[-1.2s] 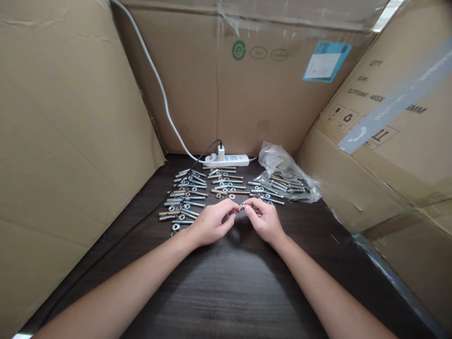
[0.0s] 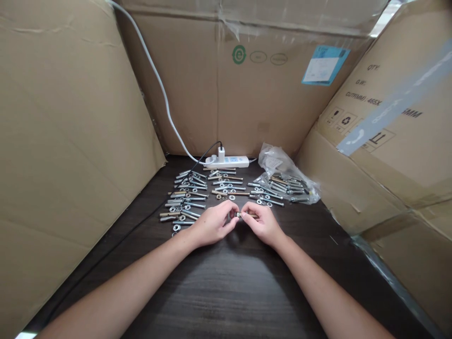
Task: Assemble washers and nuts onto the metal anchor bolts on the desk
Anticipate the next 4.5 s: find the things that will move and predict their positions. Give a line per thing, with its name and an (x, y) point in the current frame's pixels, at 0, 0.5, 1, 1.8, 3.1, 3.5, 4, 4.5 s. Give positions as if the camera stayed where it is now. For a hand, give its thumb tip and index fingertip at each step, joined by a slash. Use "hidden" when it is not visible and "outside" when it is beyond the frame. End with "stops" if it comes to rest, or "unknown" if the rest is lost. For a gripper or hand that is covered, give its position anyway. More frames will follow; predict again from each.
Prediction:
brass-colored anchor bolt assembly: (243, 215) (240, 210) (279, 180) hidden hidden hidden hidden hidden
silver threaded bolt: (184, 223) (184, 223) (184, 223) hidden (189, 232) (235, 209) (235, 210) (245, 202)
metal expansion sleeve: hidden hidden hidden hidden (166, 240) (165, 248) (179, 243) (232, 228)
silver nut: (177, 228) (177, 228) (177, 228) (177, 228) (177, 228) (172, 246) (186, 243) (237, 228)
thin metal ring washer: (174, 234) (174, 234) (174, 234) (174, 234) (174, 234) (168, 255) (186, 251) (233, 244)
left hand: (237, 221)/(239, 217) (232, 216)/(235, 209) (228, 213)/(235, 210) (208, 206)/(214, 209) (163, 250)/(172, 232) (165, 255)/(178, 245) (183, 251)/(189, 245) (233, 232)/(237, 230)
right hand: (242, 215)/(243, 220) (243, 213)/(240, 212) (284, 183)/(283, 180) (259, 200)/(254, 202) (198, 231)/(199, 232) (241, 214)/(239, 215) (241, 214)/(240, 214) (250, 206)/(248, 206)

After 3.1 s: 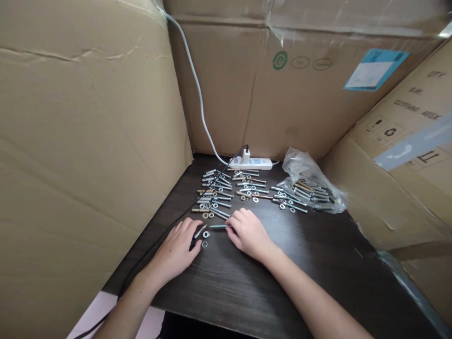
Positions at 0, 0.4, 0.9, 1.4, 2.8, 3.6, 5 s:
silver threaded bolt: (220, 227) (262, 211) (262, 212) (271, 205) (268, 204) (263, 207) (259, 214)
metal expansion sleeve: (201, 232) (201, 239) (213, 236) (258, 228) (256, 205) (253, 203) (254, 208)
silver nut: (206, 234) (209, 239) (219, 237) (263, 228) stops
thin metal ring washer: (205, 244) (209, 247) (222, 245) (261, 243) (256, 243) stops
left hand: (199, 240)/(205, 226) (202, 245)/(211, 238) (216, 243)/(220, 239) (259, 232)/(263, 230) (251, 212)/(256, 206) (251, 206)/(255, 202) (252, 205)/(249, 199)
right hand: (228, 228)/(228, 228) (268, 216)/(266, 216) (268, 216)/(266, 216) (275, 209)/(273, 208) (273, 208)/(270, 207) (269, 211)/(266, 209) (262, 222)/(260, 219)

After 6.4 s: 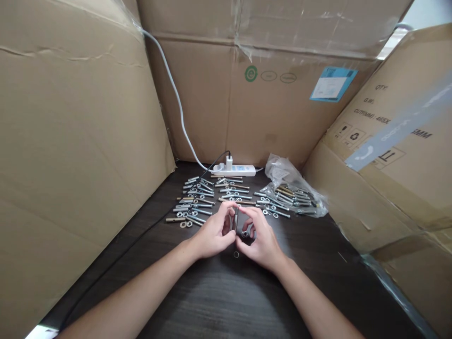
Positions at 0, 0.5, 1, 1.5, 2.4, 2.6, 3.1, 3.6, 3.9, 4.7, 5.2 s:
silver threaded bolt: (236, 221) (236, 220) (229, 208) (230, 211) hidden hidden (238, 218) stops
metal expansion sleeve: (236, 217) (236, 215) (228, 204) (230, 207) hidden hidden hidden hidden hidden hidden hidden
small silver washer: (243, 235) (243, 235) (243, 235) (243, 235) (244, 235) (244, 235) (248, 217) (240, 220) hidden hidden hidden
thin metal ring washer: (237, 254) (237, 254) (237, 254) (237, 254) (237, 254) (237, 254) (237, 254) (237, 254) (237, 254) (235, 253) (241, 222)
left hand: (232, 233)/(239, 210) (238, 227)/(239, 209) (232, 214)/(228, 197) (232, 215)/(230, 203) (230, 206)/(231, 216) (231, 207)/(232, 217) (238, 217)/(240, 224) stops
right hand: (240, 238)/(239, 210) (242, 234)/(239, 209) (249, 236)/(246, 231) (248, 239)/(245, 235) (250, 241)/(244, 235) (249, 239)/(244, 234) (249, 220)/(247, 220) (245, 225)/(236, 216) (246, 224)/(239, 215) (241, 257)/(235, 253) (245, 228)/(242, 228)

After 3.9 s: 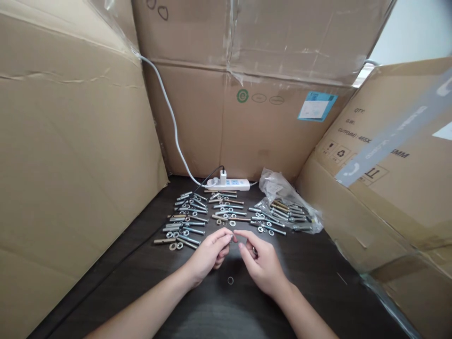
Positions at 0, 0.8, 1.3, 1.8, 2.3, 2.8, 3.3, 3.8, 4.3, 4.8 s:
silver threaded bolt: (232, 237) (230, 239) (232, 241) (232, 242) (237, 248) (236, 251) (234, 247) stops
silver nut: hidden hidden hidden hidden (252, 243) (240, 248) (237, 247) stops
thin metal ring washer: (230, 280) (230, 279) (236, 243) (234, 242) hidden hidden hidden hidden hidden hidden
left hand: (232, 236)/(234, 243) (231, 236)/(233, 245) (233, 239)/(233, 247) (234, 240)/(233, 247) (239, 249)/(238, 258) (240, 255)/(242, 258) (240, 249)/(245, 247) (238, 244)/(242, 247) (237, 246)/(233, 255) (236, 247)/(235, 254)
right hand: (241, 246)/(234, 235) (236, 284)/(230, 280) (240, 250)/(238, 250) (239, 247)/(231, 238) (261, 228)/(247, 226) (245, 251)/(237, 230) (236, 272)/(230, 231) (236, 258)/(232, 231) (240, 249)/(233, 242) (240, 250)/(235, 245)

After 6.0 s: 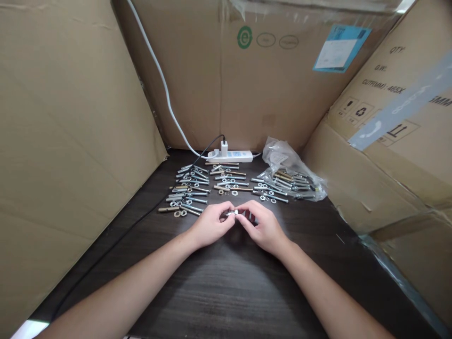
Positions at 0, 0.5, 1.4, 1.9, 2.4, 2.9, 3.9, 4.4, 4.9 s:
left hand: (236, 215)/(235, 221) (236, 222)/(238, 223) (236, 219)/(236, 221) (236, 219)/(236, 221) (236, 220)/(237, 221) (236, 218)/(236, 217) (236, 219)/(237, 219) (236, 221)/(237, 220) (238, 224)/(239, 224)
right hand: (239, 217)/(236, 214) (241, 218)/(241, 222) (241, 220)/(238, 217) (243, 221)/(238, 214) (242, 216)/(240, 217) (240, 220)/(238, 215) (241, 219)/(238, 217) (241, 217)/(240, 218) (240, 216)/(243, 226)

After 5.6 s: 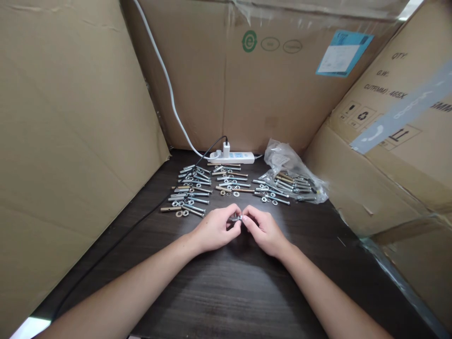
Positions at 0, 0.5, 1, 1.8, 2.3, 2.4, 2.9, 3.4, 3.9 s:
right hand: (243, 218)/(243, 225) (242, 218)/(244, 226) (242, 219)/(245, 228) (242, 217)/(247, 232) stops

